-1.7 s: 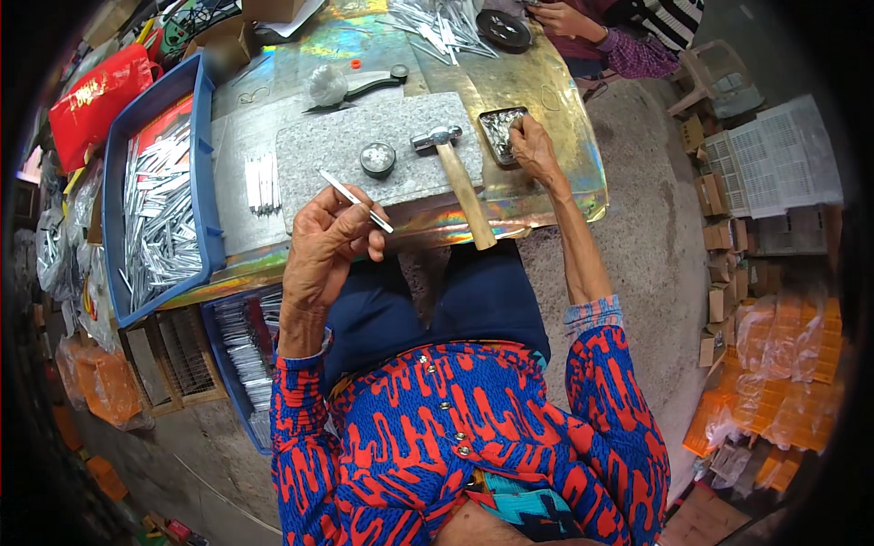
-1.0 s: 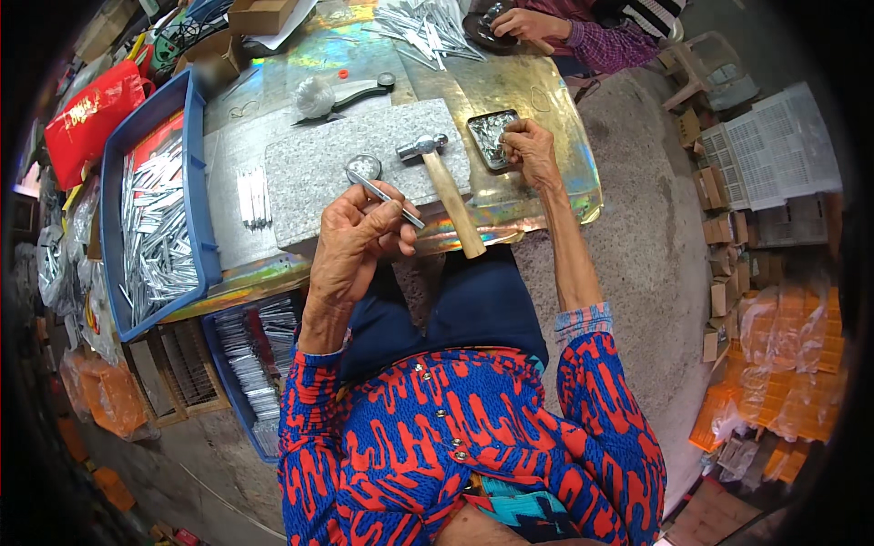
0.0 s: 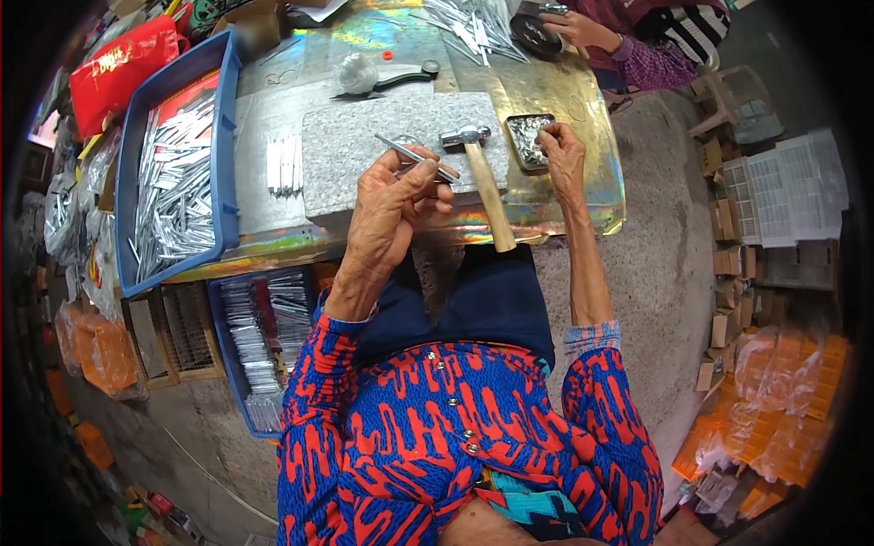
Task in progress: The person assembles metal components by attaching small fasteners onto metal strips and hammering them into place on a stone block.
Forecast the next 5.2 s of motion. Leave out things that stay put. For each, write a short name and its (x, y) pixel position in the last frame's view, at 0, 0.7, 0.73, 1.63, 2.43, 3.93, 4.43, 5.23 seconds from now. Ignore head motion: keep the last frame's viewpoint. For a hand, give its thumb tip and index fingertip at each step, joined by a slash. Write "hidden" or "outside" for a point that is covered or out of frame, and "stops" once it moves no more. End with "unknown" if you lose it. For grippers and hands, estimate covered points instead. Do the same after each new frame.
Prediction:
wooden-handled ball-peen hammer: (485, 180) (485, 180) (485, 180) (485, 180) (485, 180) (485, 180) (485, 180) (473, 131)
thin silver metal strip: (415, 157) (406, 163) (405, 163) (401, 168) (377, 119) (410, 131) (418, 150) (419, 145)
small metal fastener: (538, 142) (444, 184) (443, 184) hidden hidden hidden hidden hidden
left hand: (426, 163)/(429, 158) (406, 160)/(416, 159) (406, 160)/(416, 159) (414, 169)/(414, 165) (391, 126)/(396, 128) (406, 133)/(405, 134) stops
right hand: (539, 135)/(538, 135) (456, 180)/(448, 161) (456, 180)/(448, 161) (452, 183)/(448, 161) (460, 170)/(460, 147) (418, 132)/(416, 137) (493, 196)/(506, 187) (492, 176)/(507, 176)

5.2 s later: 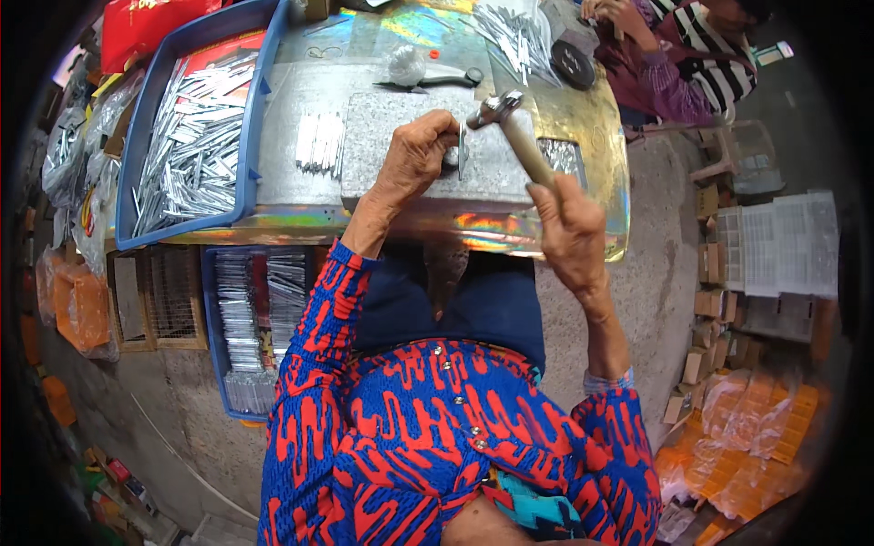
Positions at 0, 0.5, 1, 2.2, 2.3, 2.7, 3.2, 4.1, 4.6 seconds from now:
wooden-handled ball-peen hammer: (527, 150) (520, 190) (521, 198) stops
thin silver metal strip: (460, 150) (452, 134) (482, 123) (303, 139) (310, 143) hidden hidden hidden hidden
left hand: (451, 142)/(453, 141) (450, 129)/(455, 131) (469, 141)/(467, 153) (302, 139)/(296, 143) (301, 145)/(297, 146) (229, 144)/(231, 143) (220, 160)/(217, 159) (204, 153)/(200, 152) (205, 193)/(202, 189)
right hand: (532, 194)/(545, 196) (532, 206)/(516, 225) (517, 159)/(508, 144) (554, 169)/(541, 161) (552, 171)/(540, 162) (566, 170)/(557, 160) (565, 175)/(556, 169) (565, 160)/(565, 158) (561, 159)/(566, 158)

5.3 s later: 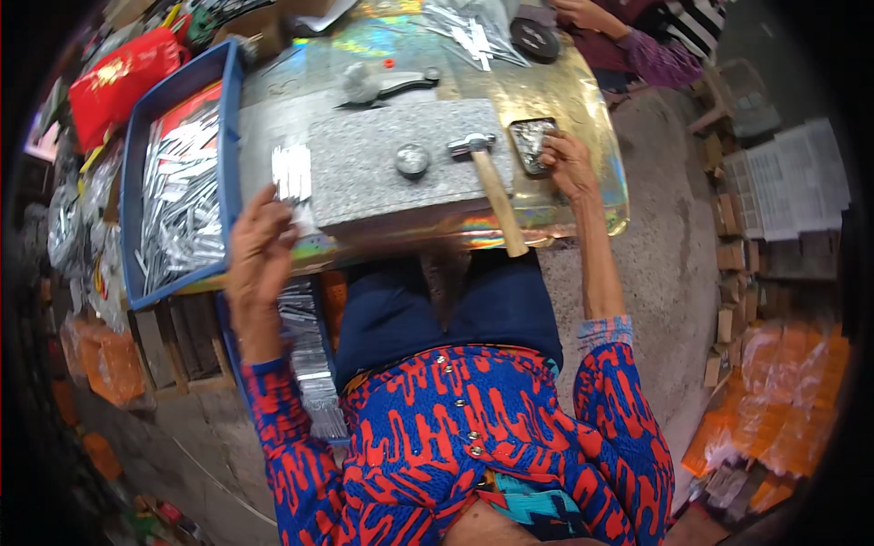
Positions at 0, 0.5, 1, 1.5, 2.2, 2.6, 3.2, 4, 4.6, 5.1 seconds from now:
thin silver metal strip: (280, 218) (433, 166) (442, 174) (402, 178) (400, 184) (401, 185) (391, 184) (383, 117) (386, 114) (413, 124)
small metal fastener: hidden (522, 151) hidden hidden (434, 201) (434, 196) hidden hidden hidden hidden
left hand: (270, 212)/(274, 186) (445, 198)/(447, 177) (430, 203)/(431, 194) (391, 179)/(396, 165) (400, 186)/(415, 182) (402, 186)/(416, 186) (410, 191)/(413, 187) (401, 132)/(400, 130) (403, 129)/(402, 126) (413, 141)/(413, 140)
right hand: (551, 138)/(548, 133) (534, 147)/(528, 137) (470, 157)/(457, 145) (448, 192)/(442, 179) (445, 199)/(438, 189) (443, 203)/(440, 189) (449, 207)/(441, 183) (454, 174)/(460, 153) (466, 174)/(468, 158) (453, 127)/(449, 115)

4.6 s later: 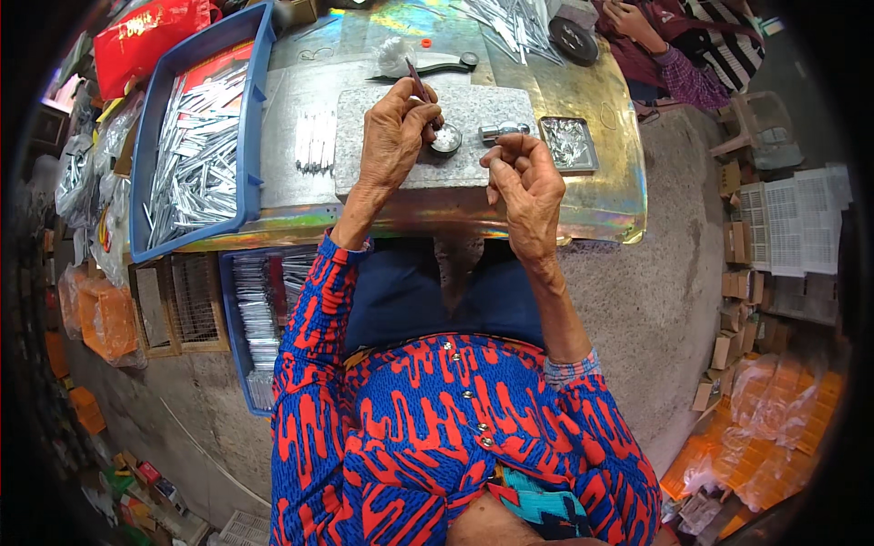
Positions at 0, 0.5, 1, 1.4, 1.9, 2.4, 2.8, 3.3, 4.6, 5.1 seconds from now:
wooden-handled ball-peen hammer: (509, 132) (509, 132) (509, 132) (509, 132) (522, 175) (602, 105) (541, 133) (522, 181) hidden (522, 182)
thin silver metal strip: (421, 90) (448, 104) (446, 112) (449, 131) (452, 138) (448, 136) (453, 135) (434, 107) (463, 129) (309, 139)
left hand: (437, 107)/(436, 104) (446, 121)/(445, 119) (448, 124)/(444, 123) (448, 124)/(442, 123) (447, 123)/(449, 123) (443, 124)/(444, 124) (445, 125)/(446, 122) (440, 108)/(440, 109) (442, 161)/(444, 170) (308, 141)/(300, 144)
right hand: (496, 160)/(499, 144) (490, 110)/(487, 99) (456, 94)/(449, 108) (444, 161)/(455, 139) (531, 194)/(532, 199) (562, 163)/(572, 138) (539, 167)/(545, 170) (532, 198)/(533, 209) (495, 95)/(461, 110) (524, 144)/(509, 137)

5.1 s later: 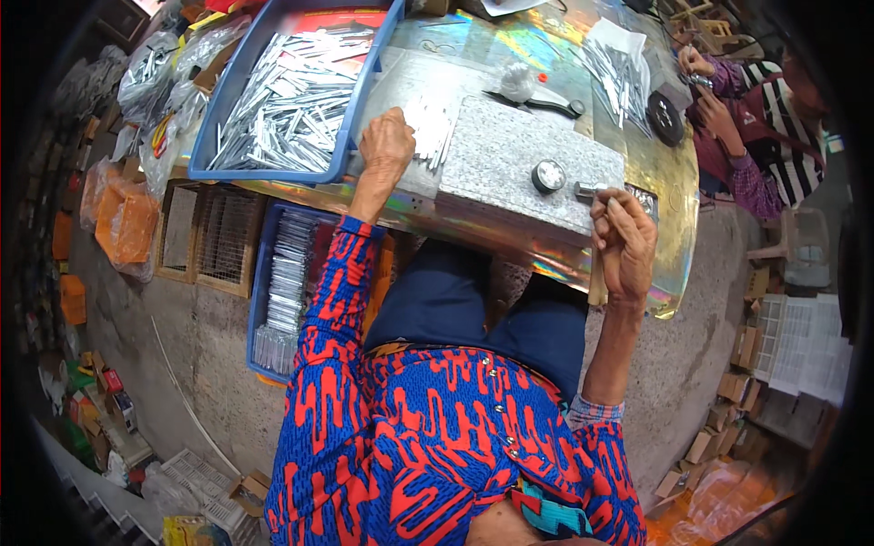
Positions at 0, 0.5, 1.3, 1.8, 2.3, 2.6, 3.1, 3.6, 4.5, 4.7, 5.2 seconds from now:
thin silver metal strip: hidden hidden hidden (340, 108) (503, 196) (544, 194) (557, 188) (566, 195) (543, 188) (540, 187) (530, 175)
small metal fastener: hidden hidden hidden hidden hidden hidden hidden (588, 190) (570, 218) (568, 218) (558, 217)
left hand: (408, 127)/(399, 127) (351, 109)/(348, 110) (308, 109)/(298, 124) (320, 99)/(322, 103) (489, 180)/(491, 181) (534, 183)/(535, 182) (538, 178)/(537, 177) (560, 208)/(563, 211) (544, 186)/(552, 192) (546, 188)/(550, 191) (553, 193)/(550, 186)
right hand: (615, 204)/(604, 193) (637, 213)/(627, 204) (653, 227)/(647, 220) (639, 213)/(638, 213) (639, 208)/(640, 209) (647, 214)/(645, 216) (604, 217)/(600, 207) (598, 194)/(592, 182) (583, 215)/(582, 207) (580, 217)/(581, 208) (566, 214)/(576, 200)

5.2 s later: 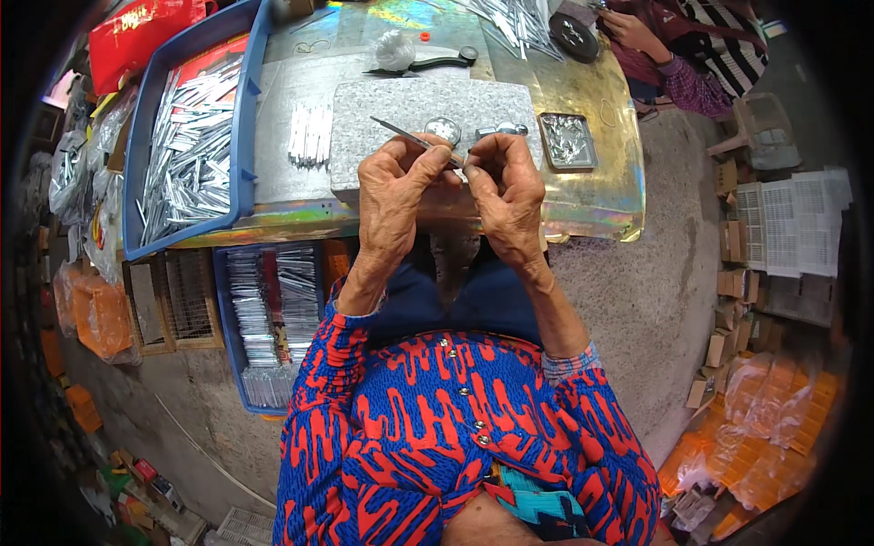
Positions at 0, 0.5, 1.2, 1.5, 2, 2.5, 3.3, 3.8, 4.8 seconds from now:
wooden-handled ball-peen hammer: (505, 132) (505, 132) (505, 132) (505, 132) (513, 156) (518, 174) (529, 134) (523, 175) (509, 152)
thin silver metal strip: (417, 142) (411, 93) (437, 92) (448, 103) (448, 125) (453, 132) (455, 131) (434, 95) (471, 143)
left hand: (445, 152)/(443, 146) (431, 107)/(432, 108) (441, 110)/(442, 112) (443, 115)/(439, 119) (442, 117)/(438, 117) (442, 117)/(442, 118) (442, 119)/(442, 116) (434, 105)/(437, 108) (462, 171)/(458, 181)
right hand: (471, 169)/(476, 151) (468, 149)/(469, 127) (504, 150)/(503, 131) (472, 99)/(458, 93) (446, 137)/(451, 128) (518, 200)/(531, 201) (534, 171)/(544, 157) (530, 195)/(527, 213) (514, 111)/(481, 123)

